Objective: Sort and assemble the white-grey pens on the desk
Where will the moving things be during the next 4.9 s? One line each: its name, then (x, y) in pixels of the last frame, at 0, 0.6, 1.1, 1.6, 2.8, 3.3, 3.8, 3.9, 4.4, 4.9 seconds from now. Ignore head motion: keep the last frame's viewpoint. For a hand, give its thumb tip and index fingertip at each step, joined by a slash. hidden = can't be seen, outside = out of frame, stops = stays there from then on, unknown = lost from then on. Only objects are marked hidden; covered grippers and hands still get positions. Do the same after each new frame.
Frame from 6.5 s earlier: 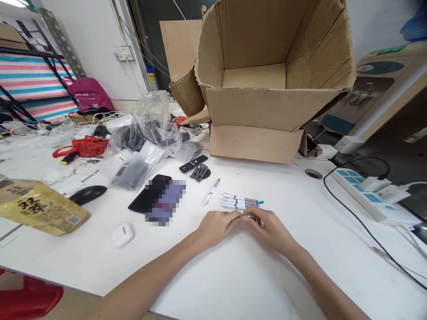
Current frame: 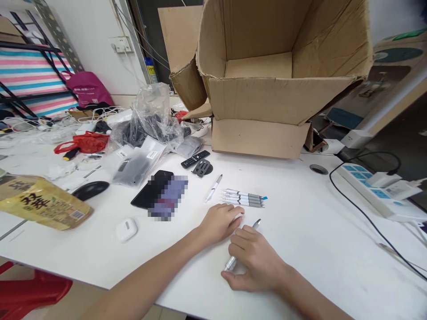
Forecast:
white-grey click pen: (244, 244) (246, 241) (245, 241) (269, 220) (277, 211) (276, 218) (277, 222) stops
right hand: (226, 268)/(238, 265) (226, 258)/(239, 259) (223, 256)/(236, 253) (251, 220)/(265, 230) (291, 192)/(293, 207) (287, 197)/(294, 208) (285, 195)/(290, 207) stops

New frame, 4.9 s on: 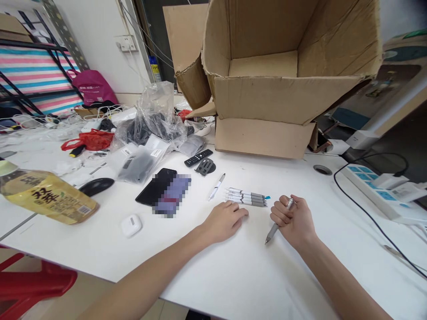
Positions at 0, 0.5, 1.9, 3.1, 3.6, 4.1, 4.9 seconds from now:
white-grey click pen: (279, 221) (280, 221) (279, 222) (258, 215) (248, 207) (234, 179) (218, 184)
left hand: (239, 219)/(247, 217) (239, 219)/(247, 217) (240, 219)/(247, 217) (248, 223)/(244, 221) (242, 209)/(243, 210) (224, 188)/(225, 189) (213, 188)/(212, 192)
right hand: (287, 196)/(291, 207) (288, 195)/(290, 204) (287, 197)/(289, 206) (251, 214)/(243, 210) (258, 210)/(250, 208) (257, 210)/(250, 203) (256, 212)/(250, 211)

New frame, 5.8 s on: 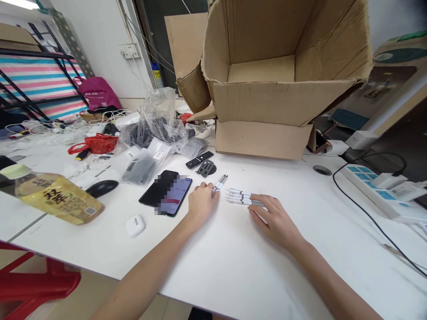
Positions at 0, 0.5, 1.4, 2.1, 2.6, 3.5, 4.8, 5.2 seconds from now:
left hand: (218, 192)/(213, 192) (167, 179)/(167, 178) (169, 186)/(160, 173) (194, 175)/(193, 169) (244, 222)/(252, 219) (141, 191)/(130, 185) unknown

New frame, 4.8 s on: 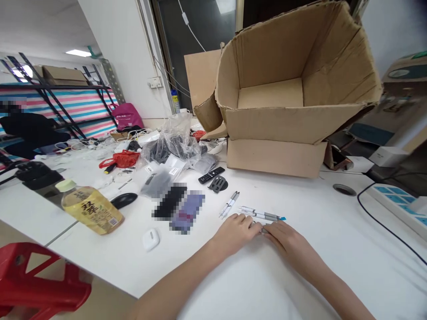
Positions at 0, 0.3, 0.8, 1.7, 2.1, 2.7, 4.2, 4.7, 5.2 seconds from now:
white pen barrel: (254, 223) (250, 220) (250, 221) (254, 226) (255, 225) (254, 226) (254, 226) (256, 225) (247, 216)
grey pen grip section: (266, 228) (270, 224) (269, 223) (270, 229) (268, 228) hidden (269, 225) (273, 228) (284, 219)
right hand: (268, 234)/(263, 236) (273, 229)/(268, 230) (273, 227)/(269, 227) (269, 232)/(263, 230) (271, 232)/(265, 231) (278, 237)/(264, 236) (268, 234)/(261, 215) (267, 229)/(260, 211) (281, 222)/(277, 203)

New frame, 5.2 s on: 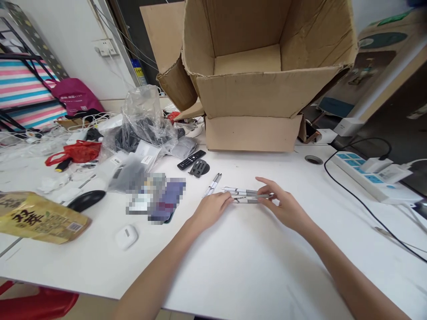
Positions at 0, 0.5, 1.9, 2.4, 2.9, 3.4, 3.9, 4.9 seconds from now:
white pen barrel: (229, 197) (222, 193) (225, 196) (225, 201) (224, 200) (220, 198) hidden hidden
grey pen grip section: (263, 196) (256, 209) (255, 226) (255, 226) (255, 226) (255, 226) (261, 275) (231, 208)
black pen refill: (244, 196) (235, 189) (245, 196) (244, 201) (244, 201) (249, 194) (257, 184) (253, 189)
left hand: (232, 199)/(230, 205) (228, 193)/(229, 200) (230, 192)/(229, 204) (227, 193)/(222, 209) (227, 193)/(222, 208) (227, 191)/(224, 196) (261, 290)/(255, 278) (232, 211)/(225, 211)
right hand: (260, 198)/(256, 181) (253, 208)/(250, 215) (256, 196)/(257, 203) (255, 197)/(256, 206) (254, 198)/(255, 206) (261, 191)/(263, 205) (270, 184)/(269, 196) (264, 189)/(265, 200)

